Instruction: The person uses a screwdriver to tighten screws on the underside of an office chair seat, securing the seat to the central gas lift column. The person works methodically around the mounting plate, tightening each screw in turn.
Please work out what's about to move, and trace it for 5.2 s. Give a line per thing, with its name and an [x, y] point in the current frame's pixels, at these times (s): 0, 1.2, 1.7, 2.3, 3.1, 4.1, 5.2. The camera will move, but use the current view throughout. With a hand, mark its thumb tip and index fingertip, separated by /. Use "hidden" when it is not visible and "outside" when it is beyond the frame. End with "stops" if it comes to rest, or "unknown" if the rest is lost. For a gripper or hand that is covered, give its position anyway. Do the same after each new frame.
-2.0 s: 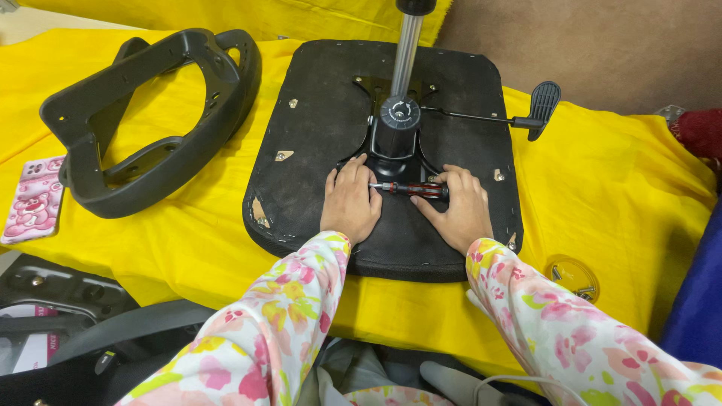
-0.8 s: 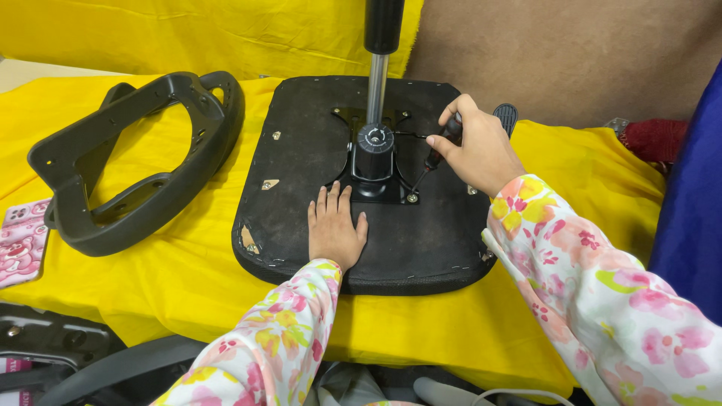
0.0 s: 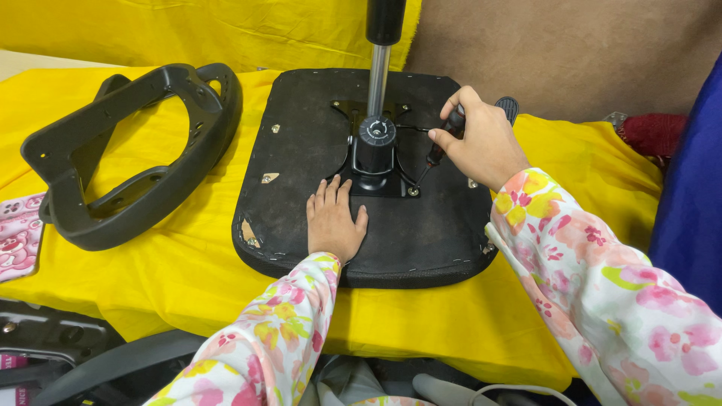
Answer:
right hand: [433, 133]/[452, 115] [436, 141]/[446, 124] [434, 146]/[444, 129] [428, 138]/[433, 123] [416, 131]/[438, 120] [425, 144]/[430, 125] [429, 149]/[439, 126]

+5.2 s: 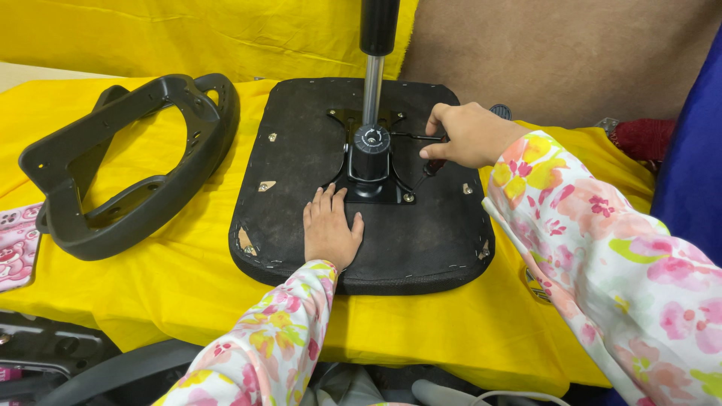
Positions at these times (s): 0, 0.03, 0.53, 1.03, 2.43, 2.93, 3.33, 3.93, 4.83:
right hand: [426, 154]/[436, 132] [425, 152]/[438, 131] [428, 158]/[433, 133] [429, 156]/[434, 132] [425, 150]/[434, 138] [415, 143]/[433, 136] [413, 151]/[426, 132] [415, 143]/[436, 138] [423, 151]/[429, 131]

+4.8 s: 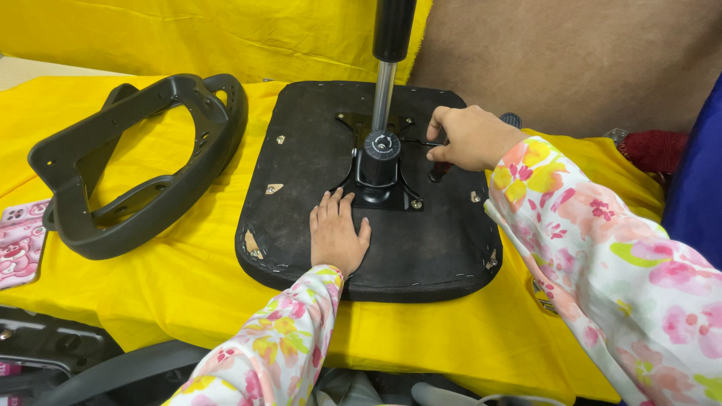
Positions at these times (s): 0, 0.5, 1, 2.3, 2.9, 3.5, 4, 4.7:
right hand: [432, 157]/[438, 137] [435, 160]/[438, 137] [436, 170]/[436, 142] [433, 167]/[444, 153] [437, 164]/[444, 148] [428, 154]/[448, 146] [433, 154]/[450, 145] [434, 165]/[437, 145]

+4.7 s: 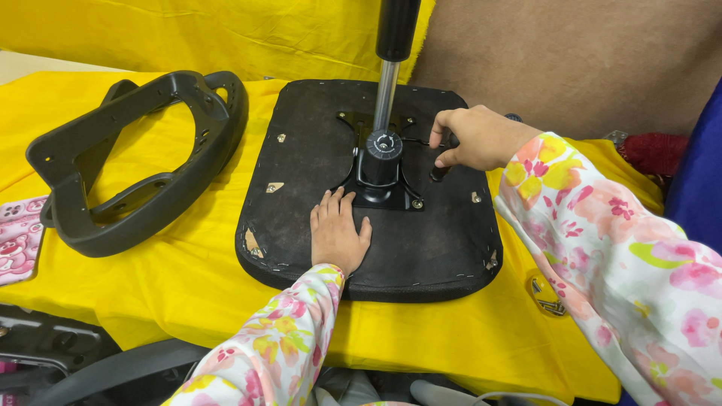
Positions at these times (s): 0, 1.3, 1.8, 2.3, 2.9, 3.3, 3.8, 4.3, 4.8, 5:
right hand: [436, 166]/[440, 145] [436, 155]/[455, 149] [434, 156]/[454, 150] [434, 155]/[453, 149] [432, 158]/[446, 146] [427, 159]/[446, 144] [430, 166]/[440, 145] [434, 164]/[442, 142] [433, 169]/[437, 144] [434, 165]/[444, 149]

